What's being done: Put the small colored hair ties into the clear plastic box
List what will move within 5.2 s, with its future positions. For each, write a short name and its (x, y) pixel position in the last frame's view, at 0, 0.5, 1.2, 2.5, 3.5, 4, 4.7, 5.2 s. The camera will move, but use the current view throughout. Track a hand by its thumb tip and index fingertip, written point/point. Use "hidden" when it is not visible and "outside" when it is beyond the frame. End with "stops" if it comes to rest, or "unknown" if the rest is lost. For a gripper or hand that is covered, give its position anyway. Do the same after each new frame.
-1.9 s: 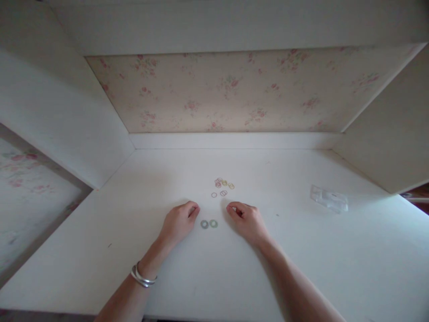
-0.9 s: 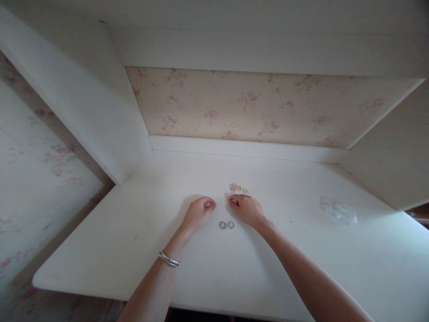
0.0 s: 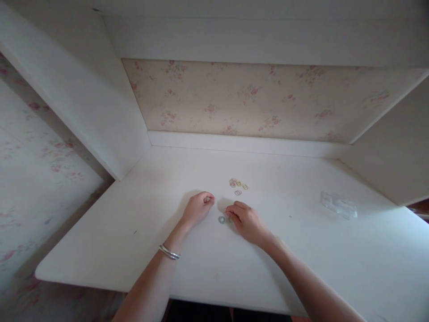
purple hair tie: (238, 192) (238, 192) (238, 192) hidden (223, 218) stops
pink hair tie: (238, 192) (238, 192) (238, 192) (238, 192) (238, 192) (238, 192) (239, 208) (239, 220)
left hand: (214, 198)/(214, 200) (214, 198)/(215, 200) (223, 201)/(224, 204) (235, 189)/(233, 193) (224, 221)/(224, 220) (223, 220)/(223, 220) (218, 208)/(217, 210) (219, 209)/(217, 211)
right hand: (230, 211)/(226, 216) (227, 220)/(223, 224) (258, 195)/(255, 196) (256, 196)/(250, 198) (256, 197)/(250, 199) (249, 200)/(245, 200) (242, 199)/(239, 202) (244, 222)/(239, 224)

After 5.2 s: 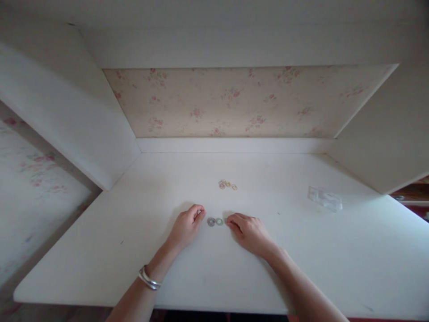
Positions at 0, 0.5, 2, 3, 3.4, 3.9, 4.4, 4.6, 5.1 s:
pink hair tie: hidden hidden (214, 188) hidden hidden hidden (227, 223) stops
left hand: (205, 212)/(205, 214) (202, 212)/(201, 215) (215, 188)/(216, 189) (229, 220)/(226, 227) (228, 220)/(225, 227) (229, 224)/(227, 229) (209, 202)/(210, 204) (202, 199)/(204, 203) (202, 198)/(205, 198)
right hand: (231, 223)/(227, 225) (241, 207)/(239, 211) (243, 205)/(240, 208) (240, 207)/(237, 210) (240, 207)/(237, 210) (240, 207)/(237, 210) (240, 207)/(237, 211) (237, 209)/(235, 212) (216, 192)/(216, 194)

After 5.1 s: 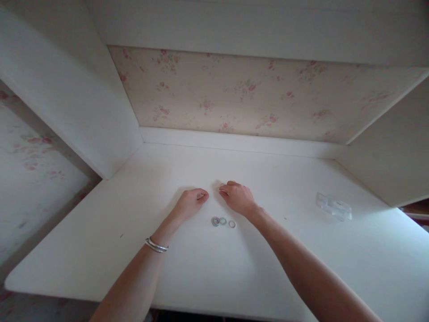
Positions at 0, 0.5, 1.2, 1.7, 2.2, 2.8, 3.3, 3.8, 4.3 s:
left hand: (207, 196)/(209, 196) (207, 197)/(211, 198) (208, 197)/(211, 197) (208, 197)/(211, 197) (208, 197)/(210, 197) (208, 197)/(210, 197) (215, 196)/(215, 195) (223, 189)/(223, 190) (216, 203)/(217, 206)
right hand: (222, 190)/(221, 193) (223, 193)/(221, 194) (236, 227)/(234, 229) (237, 228)/(233, 229) (237, 229)/(232, 229) (238, 223)/(234, 223) (252, 207)/(249, 209) stops

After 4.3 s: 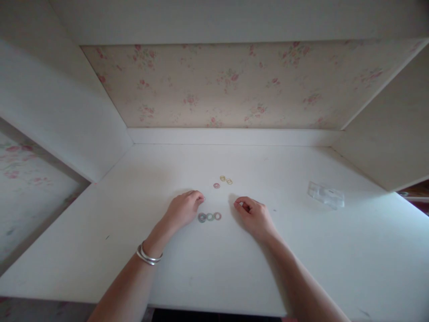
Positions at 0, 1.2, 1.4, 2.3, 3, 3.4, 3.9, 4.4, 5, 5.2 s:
pink hair tie: (217, 185) (217, 185) (217, 185) hidden (222, 188) (220, 218) stops
left hand: (202, 200)/(203, 202) (215, 212)/(219, 218) (207, 199)/(208, 201) (200, 192)/(202, 194) (201, 193)/(203, 196) (203, 196)/(205, 198) (204, 197)/(205, 199) (204, 197)/(206, 199) (217, 193)/(219, 191) (218, 190)/(218, 192)
right hand: (238, 204)/(235, 205) (237, 205)/(235, 208) (237, 205)/(235, 208) (220, 185)/(217, 188) (224, 190)/(221, 190) (229, 222)/(221, 218) (224, 221)/(216, 216) (224, 221)/(215, 215) (246, 195)/(242, 196) (245, 195)/(241, 196)

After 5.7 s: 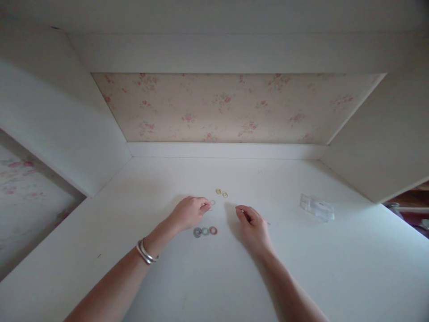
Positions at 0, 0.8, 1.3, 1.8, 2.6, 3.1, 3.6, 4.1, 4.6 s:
pink hair tie: (210, 205) (214, 232) (214, 232) (212, 233) (212, 232) (212, 231) (212, 231) hidden hidden
pink hair tie: (212, 202) (212, 202) (212, 202) (212, 202) (212, 202) (212, 202) (212, 215) (212, 231) (213, 231)
left hand: (212, 206)/(212, 211) (214, 227)/(216, 234) (193, 209)/(194, 211) (192, 211)/(193, 213) stops
right hand: (239, 210)/(235, 210) (238, 211)/(233, 212) (223, 234)/(218, 234) (215, 236)/(213, 232) (216, 236)/(212, 233) (218, 210)/(214, 204) (217, 207)/(215, 213) (218, 233)/(213, 234) (220, 234)/(212, 234)

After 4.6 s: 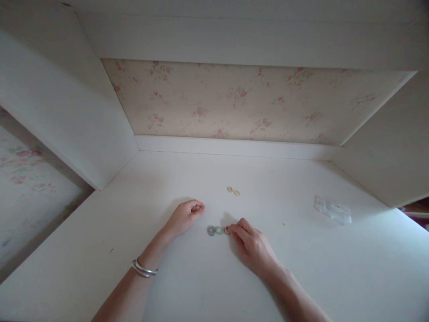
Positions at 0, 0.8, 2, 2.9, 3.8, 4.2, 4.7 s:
yellow hair tie: (229, 189) hidden (235, 229) stops
yellow hair tie: (229, 189) (229, 189) (229, 189) (234, 199) (240, 228) stops
left hand: (205, 208)/(205, 210) (203, 206)/(204, 209) (205, 208)/(205, 210) (233, 202)/(232, 205) (234, 226)/(238, 232) (231, 228)/(234, 233) (231, 210)/(229, 215)
right hand: (236, 234)/(227, 233) (231, 189)/(229, 193) (240, 234)/(233, 233) (257, 208)/(250, 210) (255, 210)/(249, 211) stops

